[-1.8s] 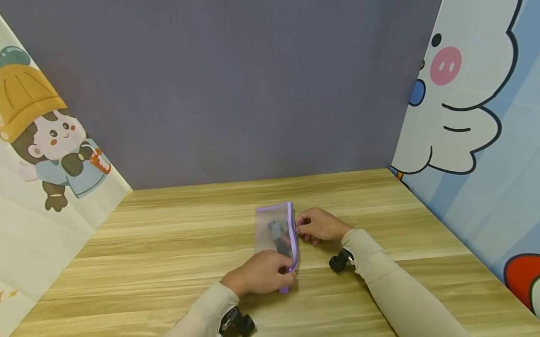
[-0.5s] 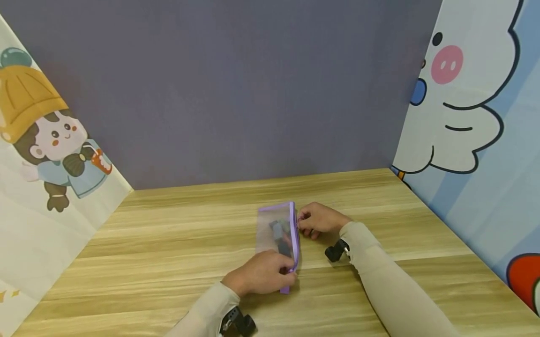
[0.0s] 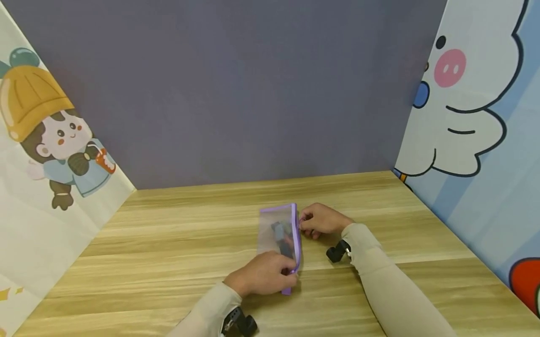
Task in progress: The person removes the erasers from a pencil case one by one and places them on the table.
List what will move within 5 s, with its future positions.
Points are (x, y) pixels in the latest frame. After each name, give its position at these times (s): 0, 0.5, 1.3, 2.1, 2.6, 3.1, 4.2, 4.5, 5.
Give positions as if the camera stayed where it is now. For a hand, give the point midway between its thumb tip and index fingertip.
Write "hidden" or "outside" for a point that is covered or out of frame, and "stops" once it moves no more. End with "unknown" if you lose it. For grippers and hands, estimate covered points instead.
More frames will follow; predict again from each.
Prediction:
right hand: (304, 230) (303, 227) (303, 223) (303, 218) (302, 218) (302, 217) (303, 215) (303, 214) (302, 211)

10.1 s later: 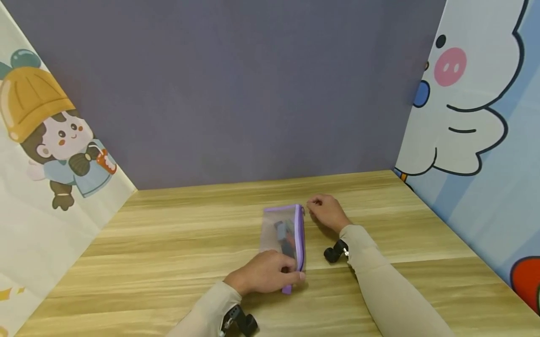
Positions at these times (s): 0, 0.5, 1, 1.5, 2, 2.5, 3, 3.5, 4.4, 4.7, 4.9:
left hand: (298, 284) (297, 279) (295, 266) (290, 252) (286, 239) (286, 231) (293, 229) (297, 228) (293, 233) stops
right hand: (311, 205) (312, 208) (314, 211) (312, 215) (312, 218) stops

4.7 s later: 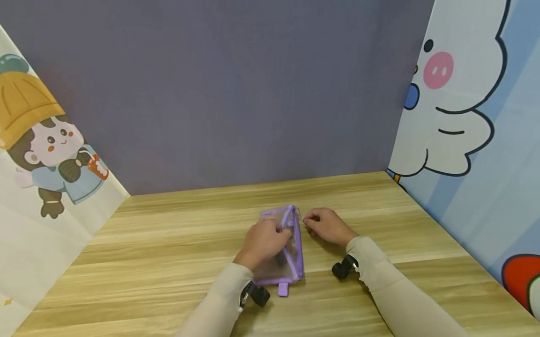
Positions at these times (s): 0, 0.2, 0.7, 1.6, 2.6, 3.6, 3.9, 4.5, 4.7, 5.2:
purple mesh pencil case: (282, 250) (281, 250) (279, 246) (276, 247) (283, 230) (277, 243) stops
left hand: (287, 238) (286, 238) (282, 237) (268, 240) (271, 222) (265, 235) (267, 236) (262, 237) stops
right hand: (307, 224) (306, 224) (305, 225) (305, 226) (306, 213) (305, 223) stops

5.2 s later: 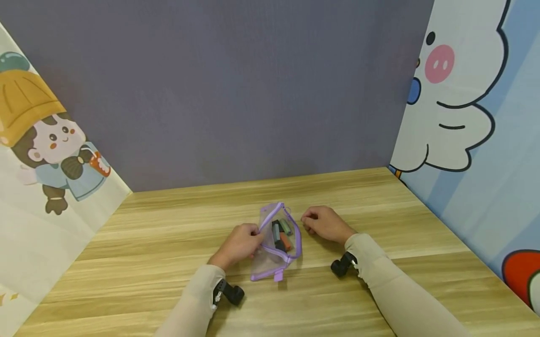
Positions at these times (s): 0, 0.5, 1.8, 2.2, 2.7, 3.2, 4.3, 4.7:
right hand: (305, 223) (301, 228) (293, 236) (292, 235) stops

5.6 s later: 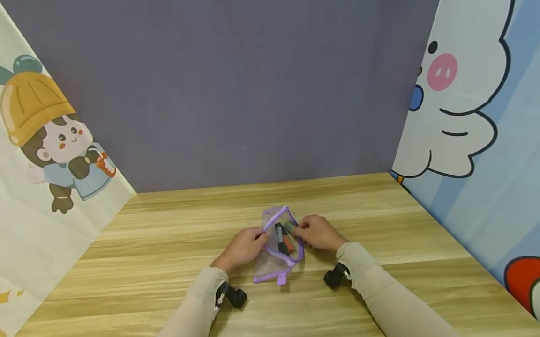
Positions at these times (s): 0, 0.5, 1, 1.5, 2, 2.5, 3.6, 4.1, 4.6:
right hand: (299, 236) (299, 235) (299, 235) (300, 233) (301, 232) (303, 233) (305, 232) (306, 232) (309, 232)

